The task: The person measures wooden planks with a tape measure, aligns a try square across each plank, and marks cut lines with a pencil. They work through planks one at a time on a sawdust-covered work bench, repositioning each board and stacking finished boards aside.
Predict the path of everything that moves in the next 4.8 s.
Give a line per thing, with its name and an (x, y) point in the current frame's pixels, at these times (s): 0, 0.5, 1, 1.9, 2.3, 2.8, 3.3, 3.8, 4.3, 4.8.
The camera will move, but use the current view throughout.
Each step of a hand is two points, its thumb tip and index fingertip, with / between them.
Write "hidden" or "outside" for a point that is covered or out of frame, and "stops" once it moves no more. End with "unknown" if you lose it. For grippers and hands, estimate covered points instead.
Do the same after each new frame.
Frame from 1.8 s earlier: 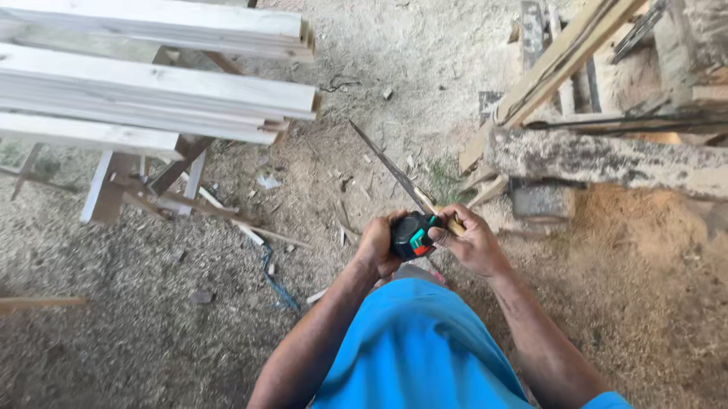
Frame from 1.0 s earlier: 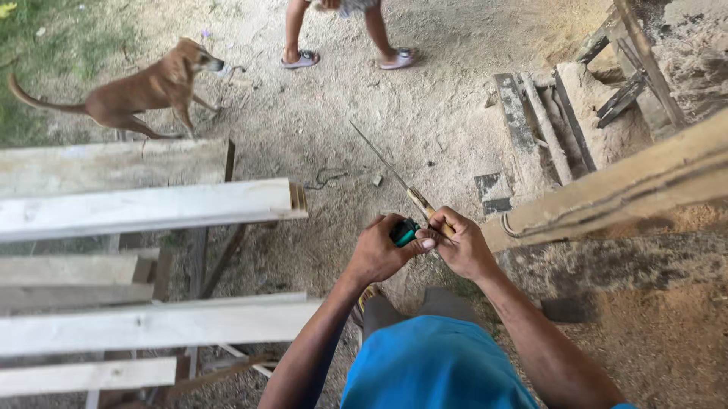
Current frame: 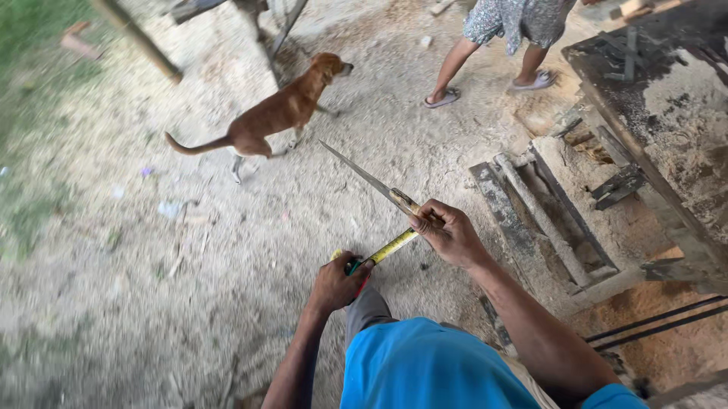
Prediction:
teal and black tape measure: (356, 270) (371, 88) outside outside outside (659, 2) outside outside outside outside
hand saw with wooden handle: (381, 189) (413, 26) outside outside outside outside outside outside outside outside
dark metal try square: hidden hidden hidden outside (645, 61) (646, 89) (674, 71) outside outside outside
left hand: (370, 263)/(360, 267) (385, 93)/(373, 106) outside/(420, 8) outside outside/(640, 4) outside/(670, 16) outside outside outside outside
right hand: (414, 222)/(419, 229) (435, 53)/(436, 67) outside outside (645, 69)/(633, 88) (632, 95)/(628, 123) (654, 84)/(660, 100) outside outside outside

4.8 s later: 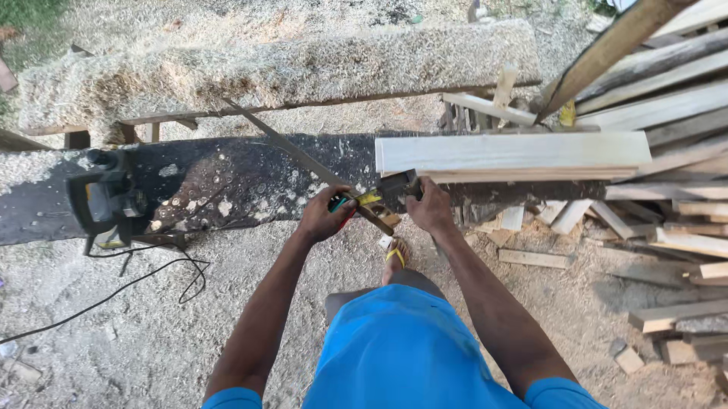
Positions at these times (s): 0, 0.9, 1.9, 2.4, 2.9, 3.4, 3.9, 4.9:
teal and black tape measure: (340, 208) (318, 190) (456, 140) (466, 139) (489, 142) (500, 126) (536, 128) (545, 135)
dark metal try square: (398, 183) (412, 162) (548, 150) (554, 143) (542, 130) (544, 124) (563, 120) (590, 105)
left hand: (354, 204)/(349, 190) (328, 182)/(324, 186) (482, 160)/(466, 142) (492, 162)/(474, 133) (502, 149)/(490, 129) (518, 123)/(499, 112) (541, 134)/(530, 124) (555, 140)/(538, 138)
right hand: (412, 200)/(418, 186) (417, 177)/(427, 168) (544, 157)/(558, 148) (550, 150)/(562, 146) (534, 133)/(549, 109) (535, 127)/(546, 99) (549, 118)/(545, 115) (568, 131)/(562, 139)

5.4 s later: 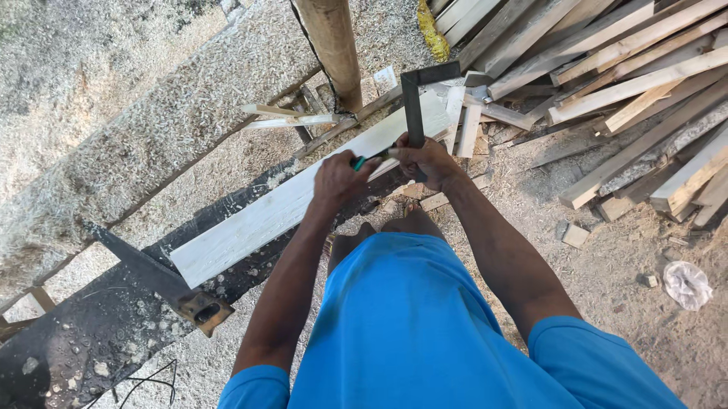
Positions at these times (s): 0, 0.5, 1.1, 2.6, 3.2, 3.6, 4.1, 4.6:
teal and black tape measure: (358, 164) (297, 184) (283, 188) stops
dark metal try square: (412, 100) (486, 58) (366, 171) (373, 153) stops
yellow pencil: hidden hidden hidden (461, 95) (445, 93) (451, 111) stops
left hand: (379, 163)/(354, 172) (310, 184)/(291, 193) (300, 186)/(280, 194) stops
right hand: (389, 148)/(396, 143) (456, 94)/(457, 106) (385, 177)/(384, 145) (451, 100)/(459, 81) (443, 83)/(441, 83) (436, 100)/(445, 97) stops

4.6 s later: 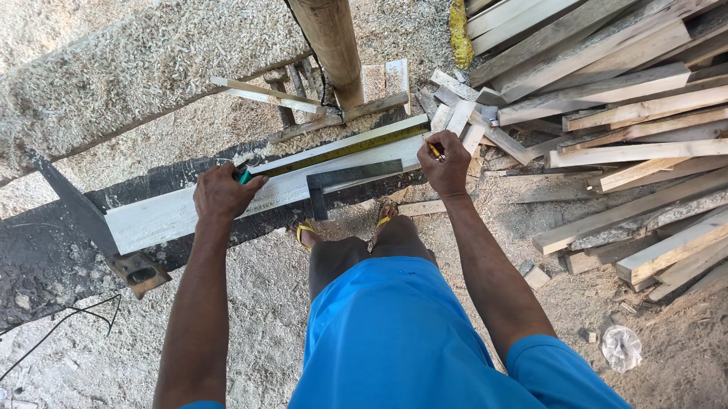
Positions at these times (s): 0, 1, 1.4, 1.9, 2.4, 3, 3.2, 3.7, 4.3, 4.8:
teal and black tape measure: (240, 175) (230, 181) (123, 209) (101, 214) (106, 212) (104, 209) (103, 208) (104, 207) (109, 203) (82, 228)
dark metal try square: (341, 176) (341, 176) (341, 176) (341, 176) (341, 176) (341, 176) (341, 176) (341, 176) (341, 176) (346, 160)
yellow pencil: (435, 151) (322, 174) (174, 225) (110, 232) (106, 233) (103, 231) (103, 231) (98, 230) (164, 201) (243, 195)
left hand: (268, 181)/(240, 183) (259, 183)/(235, 179) (158, 207)/(137, 201) (134, 214)/(117, 210) (138, 212)/(120, 205) (138, 210)/(122, 204) (137, 209)/(121, 204) (137, 207)/(120, 202) (136, 197)/(127, 194) (110, 214)/(105, 221)
right hand: (421, 134)/(429, 133) (310, 168)/(313, 161) (158, 221)/(163, 215) (94, 223)/(97, 221) (89, 223)/(90, 222) (86, 222)/(86, 220) (86, 221)/(88, 219) (79, 219)/(82, 218) (151, 185)/(155, 190) (315, 183)/(338, 183)

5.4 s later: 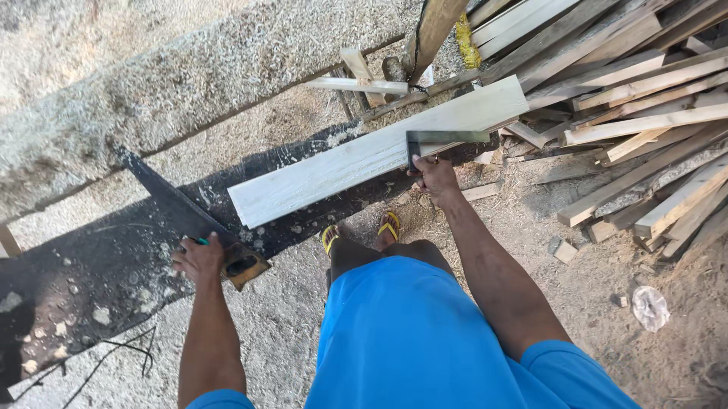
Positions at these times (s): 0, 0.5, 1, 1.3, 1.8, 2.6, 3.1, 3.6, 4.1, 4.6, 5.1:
teal and black tape measure: (201, 244) (202, 260) stops
dark metal try square: (433, 136) (451, 124) (483, 112) (492, 107) (505, 109) (508, 112) (509, 113) (509, 113) (494, 108) (304, 189) (263, 208)
yellow pencil: (430, 161) (476, 156) (524, 150) (529, 136) (538, 114) (537, 109) (534, 92) (541, 124) hidden hidden hidden
left hand: (212, 230)/(177, 238) (410, 154)/(399, 147) (456, 92)/(462, 84) (479, 74)/(479, 68) (504, 87)/(490, 69) (511, 93)/(493, 71) (512, 92)/(493, 67) (513, 92)/(495, 69) (483, 86)/(474, 74) (320, 179)/(330, 162) (285, 176)/(294, 166)
right hand: (409, 151)/(408, 161) (425, 149)/(419, 157) (536, 125)/(515, 137) (534, 99)/(521, 106) (526, 104)/(535, 96) (525, 100)/(533, 91) (522, 82)/(529, 72) (528, 116)/(532, 109) (534, 103)/(528, 113) (367, 166)/(366, 168) (272, 165)/(272, 167)

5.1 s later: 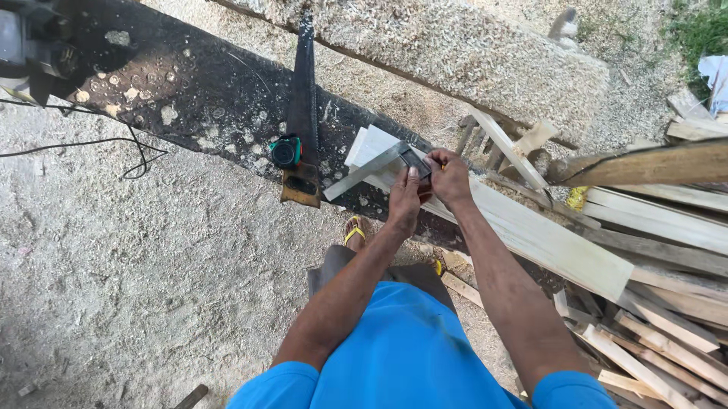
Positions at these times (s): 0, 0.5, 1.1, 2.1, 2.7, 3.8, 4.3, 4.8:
dark metal try square: (377, 164) (375, 158) (368, 158) (366, 161) (361, 179) (368, 158) (440, 200) (439, 197)
yellow pencil: hidden hidden hidden (430, 144) (364, 152) (438, 102) (521, 181) (536, 184)
left hand: (416, 160)/(427, 159) (417, 158)/(414, 159) (425, 144)/(421, 114) (427, 141)/(419, 114) (431, 151)/(421, 121) (432, 144)/(423, 130) (471, 216)/(470, 185) (460, 202)/(463, 189)
right hand: (421, 144)/(418, 145) (415, 136)/(414, 129) (413, 126)/(411, 123) (429, 113)/(425, 108) (346, 155)/(349, 156) (418, 81)/(427, 97) (517, 156)/(513, 172) (537, 159)/(526, 175)

